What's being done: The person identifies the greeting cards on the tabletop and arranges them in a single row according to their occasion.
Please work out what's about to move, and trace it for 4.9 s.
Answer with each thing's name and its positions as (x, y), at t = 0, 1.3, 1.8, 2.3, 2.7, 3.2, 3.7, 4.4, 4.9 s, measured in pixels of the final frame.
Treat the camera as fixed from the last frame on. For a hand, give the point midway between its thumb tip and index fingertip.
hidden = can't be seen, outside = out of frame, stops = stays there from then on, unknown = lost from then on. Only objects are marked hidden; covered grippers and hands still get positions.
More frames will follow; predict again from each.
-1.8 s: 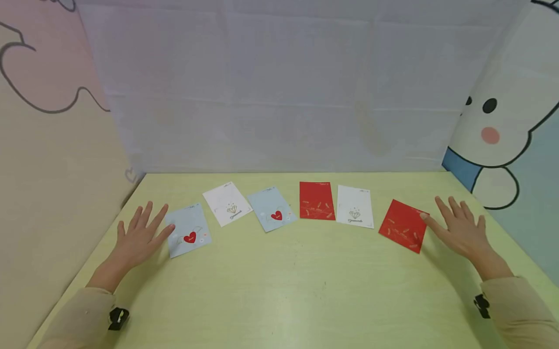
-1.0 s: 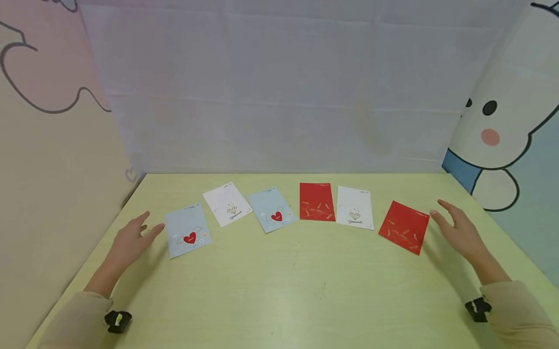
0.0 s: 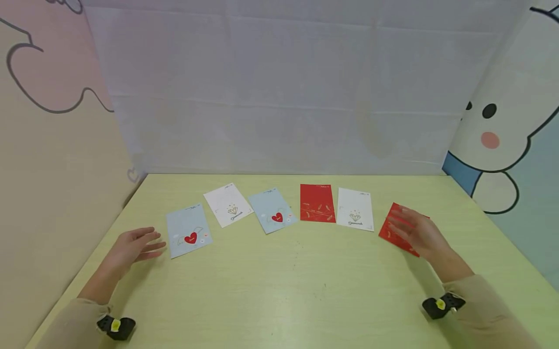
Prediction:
left hand: (154, 231) (160, 237) (161, 236) (160, 237) (160, 237) (162, 236) (163, 236) (162, 234) (168, 232)
right hand: (397, 207) (322, 212) (294, 217) (269, 214) (249, 218) (228, 224) (216, 229) stops

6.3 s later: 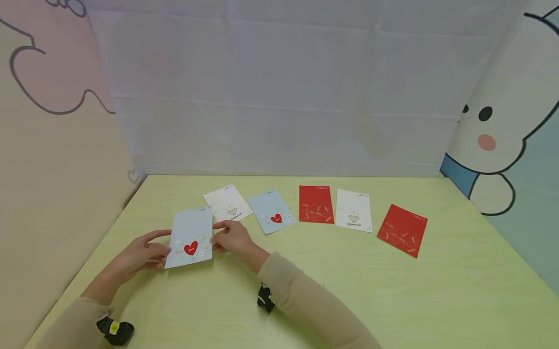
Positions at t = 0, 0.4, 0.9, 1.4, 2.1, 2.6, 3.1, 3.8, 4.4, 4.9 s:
light blue card with red heart: (190, 238) (189, 247) (182, 258) (178, 263) (174, 262) stops
left hand: (170, 241) (168, 247) (161, 257) (159, 261) (156, 260) (155, 260) (156, 260) (155, 259) (162, 238) (183, 236)
right hand: (209, 235) (209, 241) (203, 254) (198, 262) (194, 262) (192, 261) (192, 262) (196, 256) (215, 242) (232, 238)

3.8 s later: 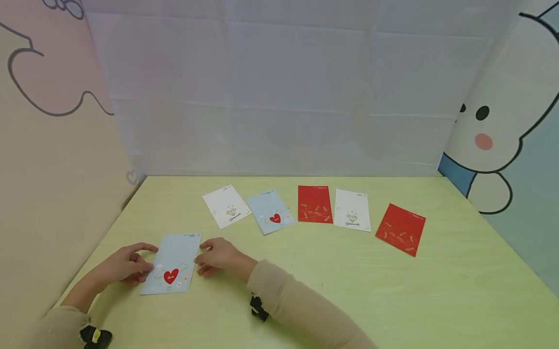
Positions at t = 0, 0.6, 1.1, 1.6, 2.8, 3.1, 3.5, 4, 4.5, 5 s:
left hand: (154, 259) (161, 239) (182, 236) (200, 239) (234, 238) (241, 232) (247, 223) (253, 219) stops
right hand: (195, 257) (214, 242) (231, 238) (248, 233) (277, 220) (284, 214) stops

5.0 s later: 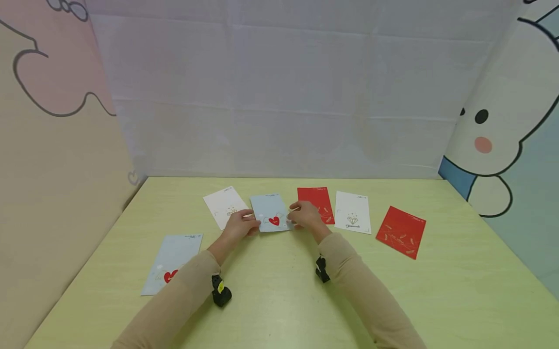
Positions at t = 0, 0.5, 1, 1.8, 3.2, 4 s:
light blue card with red heart: (272, 212) (271, 212) (270, 214) (264, 221) (242, 237) (230, 251)
left hand: (256, 216) (255, 216) (252, 218) (245, 226) (221, 242) (208, 255)
right hand: (287, 213) (286, 213) (284, 217) (279, 225) (261, 239) (248, 251)

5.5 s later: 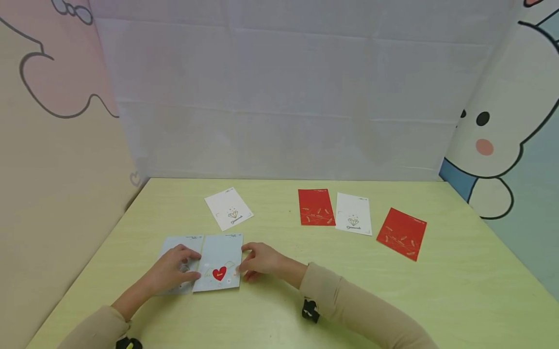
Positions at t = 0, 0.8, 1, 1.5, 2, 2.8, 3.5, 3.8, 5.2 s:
left hand: (199, 268) (200, 266) (200, 265) (200, 264) (205, 251) (228, 236) (253, 240) (265, 237) (284, 221)
right hand: (237, 260) (235, 260) (234, 261) (234, 259) (243, 244) (271, 229) (288, 227) (300, 222) (336, 205)

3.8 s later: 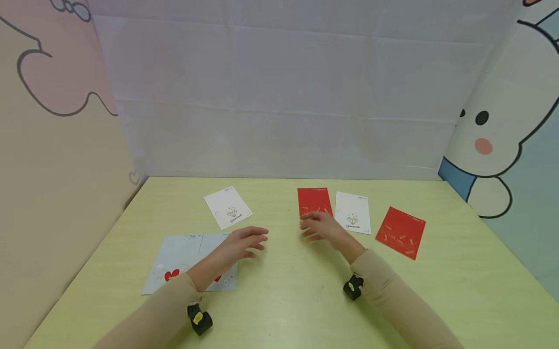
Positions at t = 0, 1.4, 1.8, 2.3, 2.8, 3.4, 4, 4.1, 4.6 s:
left hand: (265, 236) (284, 220) (292, 218) (295, 214) (298, 215) (304, 215) (302, 214) (302, 214) (297, 214)
right hand: (299, 221) (335, 205) (336, 205) (334, 206) (334, 207) (330, 208) stops

